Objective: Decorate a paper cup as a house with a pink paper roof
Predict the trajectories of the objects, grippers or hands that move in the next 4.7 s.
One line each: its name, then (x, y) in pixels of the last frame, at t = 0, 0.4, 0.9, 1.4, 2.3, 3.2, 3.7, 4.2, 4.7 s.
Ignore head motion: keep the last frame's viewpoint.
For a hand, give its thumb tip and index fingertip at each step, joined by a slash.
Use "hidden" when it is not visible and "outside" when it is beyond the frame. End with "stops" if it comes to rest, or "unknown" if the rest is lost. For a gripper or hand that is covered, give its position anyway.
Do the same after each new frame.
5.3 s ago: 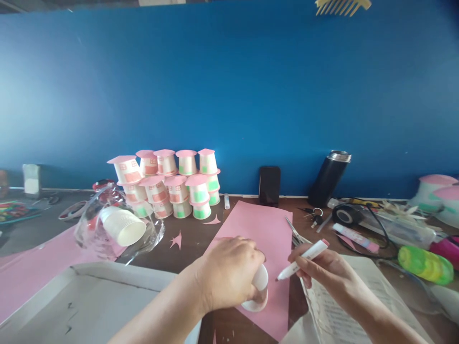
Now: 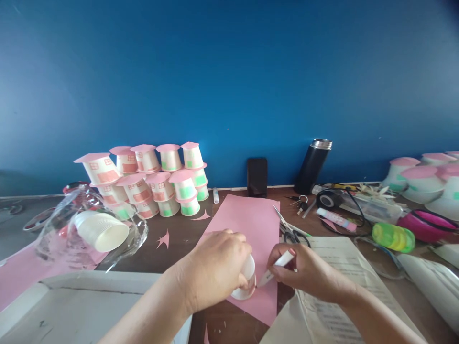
white marker pen: (278, 267) (276, 261) (273, 256) (272, 249) (268, 244) (270, 239) (270, 240) (269, 241) (262, 235)
left hand: (238, 273)/(237, 270) (238, 274)/(237, 271) (241, 273)/(237, 272) (244, 279)/(239, 273) (248, 282)/(240, 272) (244, 280)/(237, 273) stops
right hand: (275, 268)/(272, 273) (271, 258)/(272, 266) (269, 252)/(280, 263) (266, 246)/(272, 258) (260, 244)/(267, 257) (258, 240)/(264, 254) (260, 239)/(264, 252) (258, 240)/(265, 251) (248, 241)/(258, 252)

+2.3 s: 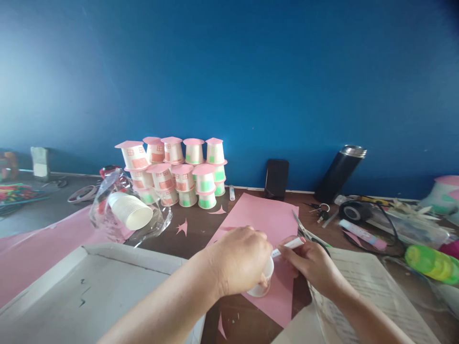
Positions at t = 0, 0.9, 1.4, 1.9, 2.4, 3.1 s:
white marker pen: (287, 247) (288, 243) (288, 244) (288, 244) (281, 238) (262, 229)
right hand: (278, 246)/(284, 260) (275, 242)/(280, 257) (278, 241)/(281, 255) (277, 241)/(282, 254) (266, 241)/(275, 253) (251, 244)/(263, 247)

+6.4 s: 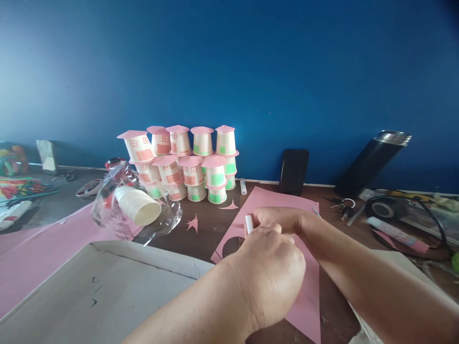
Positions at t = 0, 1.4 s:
left hand: (273, 278)/(279, 289) (243, 202)/(242, 189)

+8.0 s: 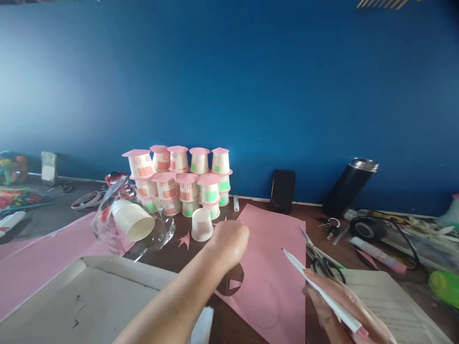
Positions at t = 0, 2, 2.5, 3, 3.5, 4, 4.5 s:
white marker pen: (324, 295) hidden hidden (339, 293) (343, 283) (296, 233) (325, 251)
red marker cap: hidden (275, 243) (274, 240) (283, 253) (293, 266) (270, 244) (299, 266)
left hand: (232, 245)/(239, 246) (279, 234)/(276, 239) (279, 244)/(281, 234) (281, 252)/(290, 255) (284, 261)/(292, 265) (271, 245)/(274, 247) (306, 267)/(300, 265)

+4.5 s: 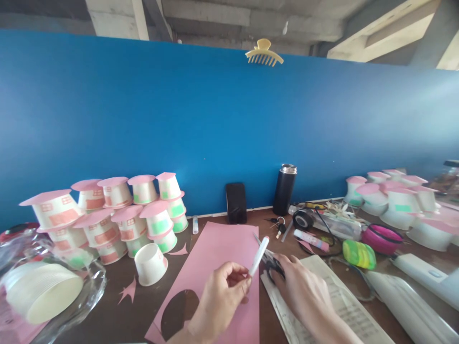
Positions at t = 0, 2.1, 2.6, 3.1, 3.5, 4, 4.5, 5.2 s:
white marker pen: (258, 258) (277, 239) stops
black-handled scissors: (270, 261) (282, 252) (284, 252) (287, 252) (288, 256) (284, 271) (278, 263) (286, 253)
pink paper sheet with round hole: (219, 266) (224, 271) (226, 272) (233, 274) (238, 292) (241, 319) (222, 308) (217, 282)
left hand: (252, 277)/(250, 276) (182, 256)/(183, 243) (184, 256)/(182, 246) (213, 283)/(206, 313) (215, 285)/(217, 274) (256, 295)/(253, 276) (212, 257)/(215, 257) (259, 310)/(246, 283)
right hand: (277, 270)/(273, 260) (273, 252)/(271, 255) (272, 257)/(274, 252) (276, 253)/(278, 247) (278, 262)/(275, 250) (281, 276)/(272, 262) (264, 273)/(266, 267) (269, 262)/(272, 253)

